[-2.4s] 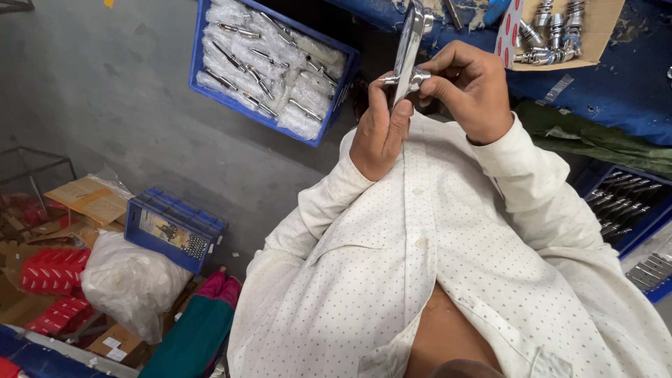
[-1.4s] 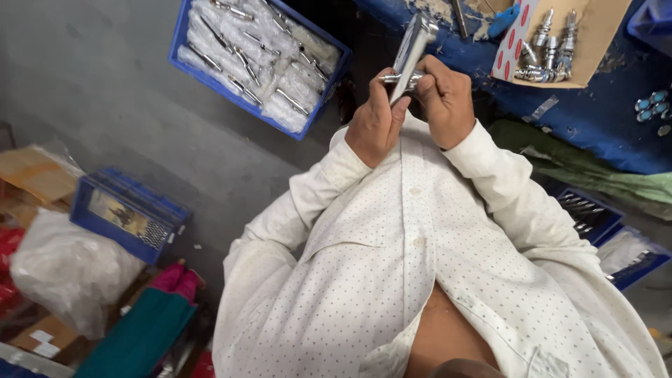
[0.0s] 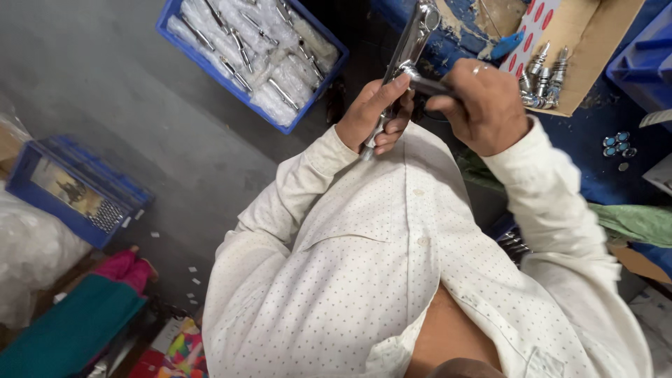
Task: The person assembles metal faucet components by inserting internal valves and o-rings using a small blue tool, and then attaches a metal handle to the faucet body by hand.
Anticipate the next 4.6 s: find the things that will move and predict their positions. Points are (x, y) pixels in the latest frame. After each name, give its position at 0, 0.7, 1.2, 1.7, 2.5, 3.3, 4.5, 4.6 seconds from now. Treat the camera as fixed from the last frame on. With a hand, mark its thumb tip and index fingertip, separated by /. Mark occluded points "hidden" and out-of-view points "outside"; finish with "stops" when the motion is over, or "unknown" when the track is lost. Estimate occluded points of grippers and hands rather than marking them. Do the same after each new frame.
chrome faucet body: (400, 73) (458, 65) (481, 63) (491, 14) outside (435, 47) (423, 90) (430, 100)
large metal hex key: (434, 87) (470, 84) (504, 68) (515, 38) outside (492, 80) (490, 136) (498, 150)
chrome valve cartridge: (408, 72) hidden hidden hidden outside hidden (431, 96) (438, 108)
left hand: (402, 80)/(403, 110) (441, 82)/(440, 57) (461, 96)/(457, 60) unknown
right hand: (425, 104)/(455, 91) (479, 71)/(459, 91) (462, 77)/(472, 56) (479, 7)/(492, 13) (541, 11)/(507, 54) (458, 85)/(484, 83) (463, 171)/(478, 170) (468, 183)/(476, 178)

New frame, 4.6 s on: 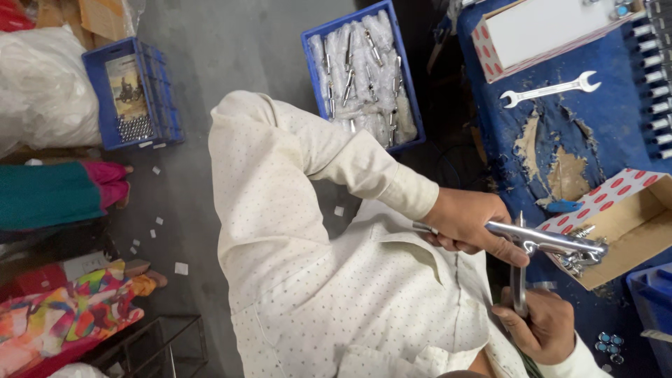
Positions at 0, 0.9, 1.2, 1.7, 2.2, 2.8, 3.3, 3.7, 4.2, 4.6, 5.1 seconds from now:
chrome faucet body: (522, 235) (474, 144) (459, 162) (606, 290) hidden hidden hidden hidden hidden hidden hidden
large metal hex key: (519, 288) (506, 184) (555, 147) (554, 117) stops
chrome valve cartridge: (525, 245) (487, 148) (469, 163) hidden hidden hidden hidden hidden hidden hidden hidden
left hand: (521, 265)/(482, 255) (481, 145)/(471, 165) (471, 170)/(459, 174) (540, 269)/(575, 257) (592, 290)/(617, 278) (612, 275)/(634, 262) outside outside outside outside (605, 350)/(610, 349)
right hand: (495, 307)/(502, 306) (515, 201)/(504, 221) (571, 164)/(572, 175) outside outside outside outside outside outside outside outside

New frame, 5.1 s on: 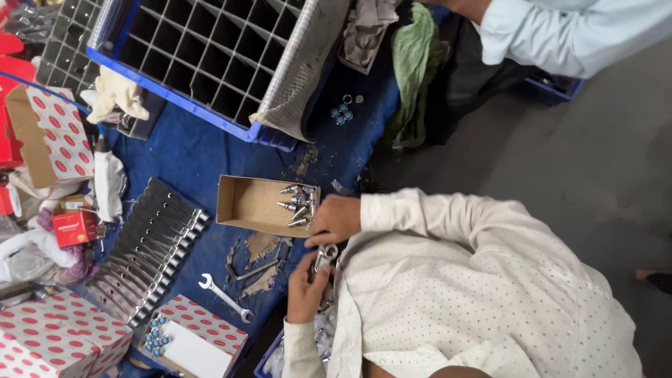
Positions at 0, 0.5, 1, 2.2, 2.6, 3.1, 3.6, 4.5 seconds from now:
chrome faucet body: (326, 262) (330, 265) (249, 342) (275, 353) (278, 340) (280, 345) (279, 341) (276, 340)
blue-handled screwdriver: hidden hidden (325, 232) (326, 276) (334, 312) (329, 309) (335, 322) (330, 309)
left hand: (326, 266)/(325, 250) (331, 255)/(330, 253) (261, 339)/(265, 323) (300, 327)/(297, 325) (298, 329)/(302, 321) (295, 334)/(303, 325) stops
right hand: (309, 248)/(322, 236) (280, 237)/(293, 231) (301, 252)/(306, 255) (299, 308)/(291, 308) (294, 337)/(284, 339) (296, 337)/(287, 338) (309, 338)/(282, 333) (297, 333)/(283, 336)

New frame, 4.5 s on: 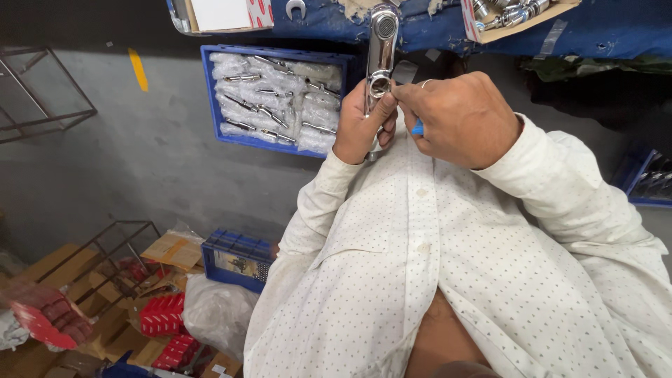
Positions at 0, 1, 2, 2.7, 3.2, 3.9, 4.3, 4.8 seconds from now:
blue-handled screwdriver: (415, 122) (407, 127) (395, 131) (407, 130) (401, 137) (399, 138) (404, 136) (405, 138)
right hand: (411, 111)/(397, 91) (410, 122)/(396, 94) (395, 121)/(398, 93) (402, 118)/(400, 94) (402, 129)/(399, 98) (399, 131)/(398, 99) (406, 130)/(399, 96) (409, 132)/(400, 96)

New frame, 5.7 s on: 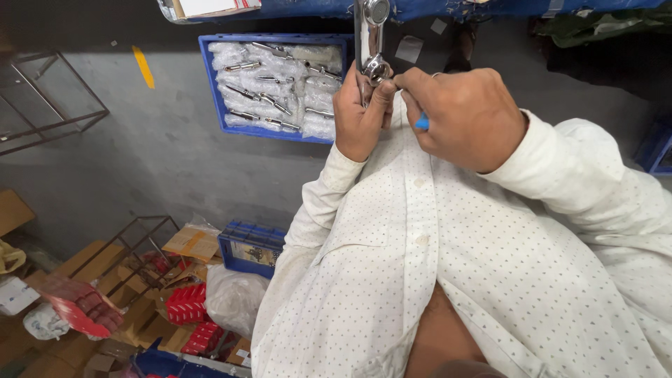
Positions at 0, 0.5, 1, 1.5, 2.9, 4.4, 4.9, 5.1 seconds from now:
chrome faucet body: (373, 63) (358, 62) (366, 70) (366, 66) (365, 69) (346, 52) (363, 63) (363, 70)
blue-handled screwdriver: (419, 117) (410, 103) (416, 106) (404, 115) (440, 98) (475, 55) (484, 78) (481, 79)
left hand: (392, 80)/(387, 74) (372, 79)/(382, 72) (376, 85)/(384, 80) (375, 81)/(388, 75) (376, 79)/(367, 65) (355, 68)/(355, 56) (385, 92)/(388, 80) (384, 99)/(391, 86)
right hand: (412, 103)/(405, 79) (386, 90)/(381, 81) (396, 95)/(394, 84) (396, 109)/(394, 86) (407, 91)/(405, 80) (457, 46)/(453, 38) (455, 62)/(455, 57) (454, 63)/(454, 58)

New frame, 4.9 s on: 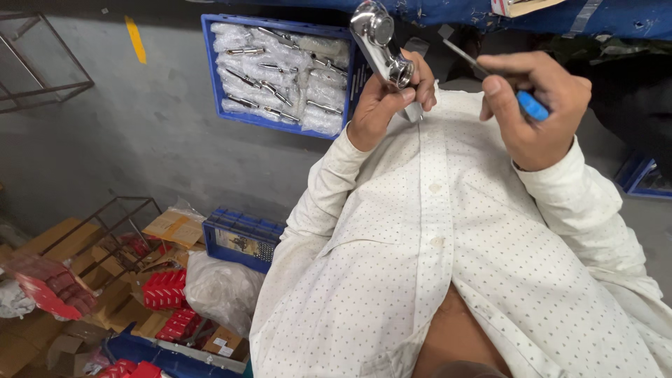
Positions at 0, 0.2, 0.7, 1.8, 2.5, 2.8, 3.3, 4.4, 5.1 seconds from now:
chrome faucet body: (391, 63) (393, 70) (405, 80) (382, 83) (384, 74) (399, 69) (419, 71) (433, 93) (409, 122)
blue-handled screwdriver: (514, 92) (510, 93) (469, 77) hidden hidden hidden hidden hidden hidden
chrome valve cartridge: hidden hidden hidden hidden hidden outside (454, 75) (415, 104) (387, 125)
left hand: (410, 95)/(414, 83) (411, 103)/(419, 89) (401, 107)/(425, 106) (392, 118)/(405, 111) (391, 110)/(407, 100) (406, 102)/(422, 90) (425, 103)/(443, 75) (429, 121)/(422, 100) (405, 121)/(393, 104)
right hand: (487, 73)/(487, 68) (485, 74)/(485, 68) (458, 88)/(460, 71) unknown

